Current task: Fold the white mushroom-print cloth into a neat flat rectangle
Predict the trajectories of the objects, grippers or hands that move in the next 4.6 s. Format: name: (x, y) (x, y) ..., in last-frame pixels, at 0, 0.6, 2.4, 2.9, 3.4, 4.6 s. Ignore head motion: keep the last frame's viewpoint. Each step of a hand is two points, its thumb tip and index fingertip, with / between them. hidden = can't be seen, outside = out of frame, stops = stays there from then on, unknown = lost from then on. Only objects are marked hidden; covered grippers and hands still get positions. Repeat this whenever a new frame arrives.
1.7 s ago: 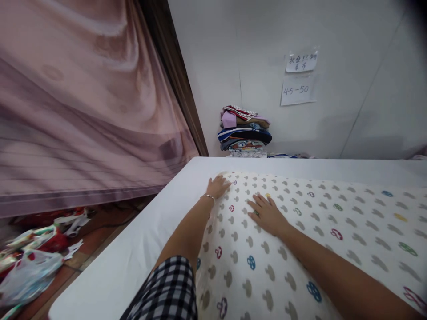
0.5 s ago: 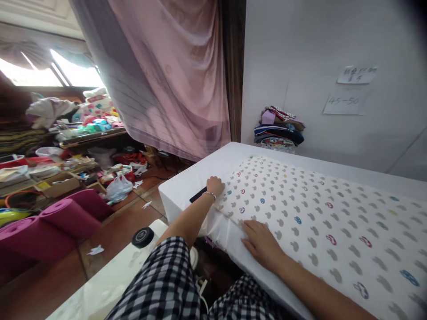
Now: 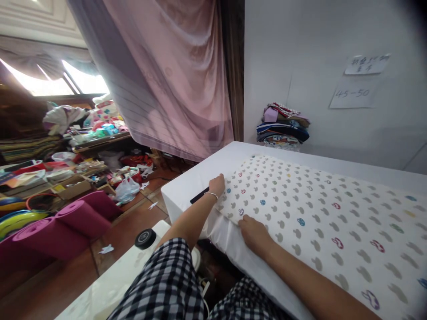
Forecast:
white mushroom-print cloth: (334, 216) (327, 214) (368, 238) (355, 228) (352, 232) (344, 227)
left hand: (221, 181)/(222, 180) (237, 178)/(237, 176) (207, 191)/(205, 193) unknown
right hand: (246, 228)/(241, 230) (239, 234)/(235, 233) (270, 247)/(264, 227) (318, 242)/(314, 223) (335, 231)/(338, 217) (323, 193)/(328, 187)

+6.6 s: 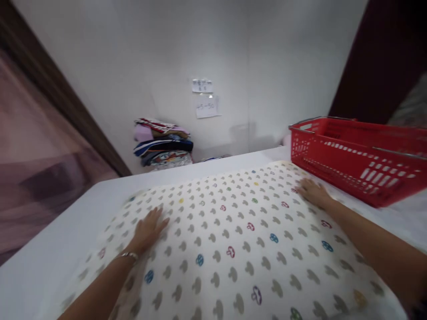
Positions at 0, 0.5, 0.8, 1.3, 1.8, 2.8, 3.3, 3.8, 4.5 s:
white mushroom-print cloth: (230, 231) (237, 232) (231, 232) (227, 245) (227, 249) (279, 235) (268, 233) (297, 224) (290, 226)
left hand: (163, 222)/(162, 211) outside outside outside unknown

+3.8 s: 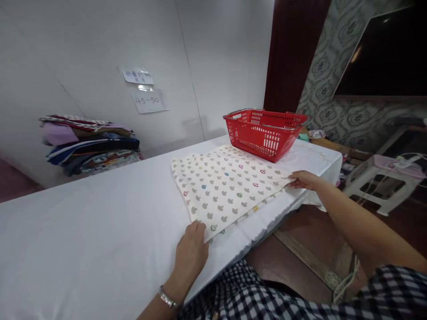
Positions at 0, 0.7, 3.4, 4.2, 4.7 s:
white mushroom-print cloth: (225, 182) (222, 185) (130, 147) (158, 211) (157, 209)
left hand: (200, 241)/(206, 232) (196, 246)/(197, 245) outside outside (89, 271)/(87, 267)
right hand: (287, 177)/(287, 176) (277, 178)/(284, 181) (207, 136)/(207, 133) (225, 207)/(227, 209) (218, 196)/(217, 196)

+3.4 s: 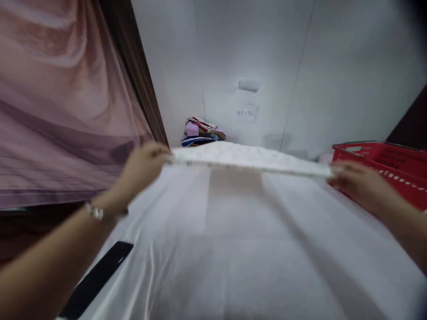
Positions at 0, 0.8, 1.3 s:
white mushroom-print cloth: (247, 158) (238, 219) (238, 218)
left hand: (162, 154)/(169, 155) (157, 284)/(170, 277) (191, 242)/(189, 235)
right hand: (332, 172)/(331, 168) (317, 270)/(314, 271) (311, 248)/(305, 244)

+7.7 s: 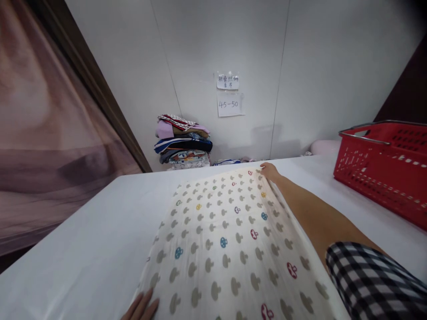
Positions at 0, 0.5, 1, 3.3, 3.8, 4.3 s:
white mushroom-print cloth: (225, 236) (225, 236) (226, 246) (219, 230) (215, 231) (215, 231)
right hand: (259, 170)/(260, 168) (261, 178)/(262, 174) (273, 192)/(272, 188) (291, 217)/(281, 208) (287, 214)/(280, 212) (286, 217)/(281, 218)

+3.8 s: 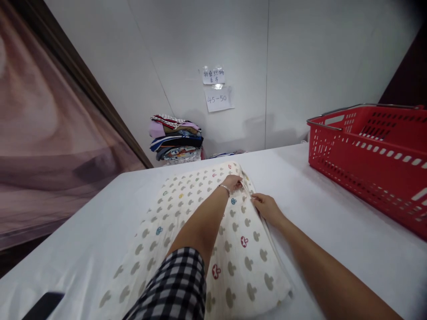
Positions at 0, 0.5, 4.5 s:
right hand: (252, 201)/(248, 199) (252, 203)/(249, 204) (249, 191)/(251, 191)

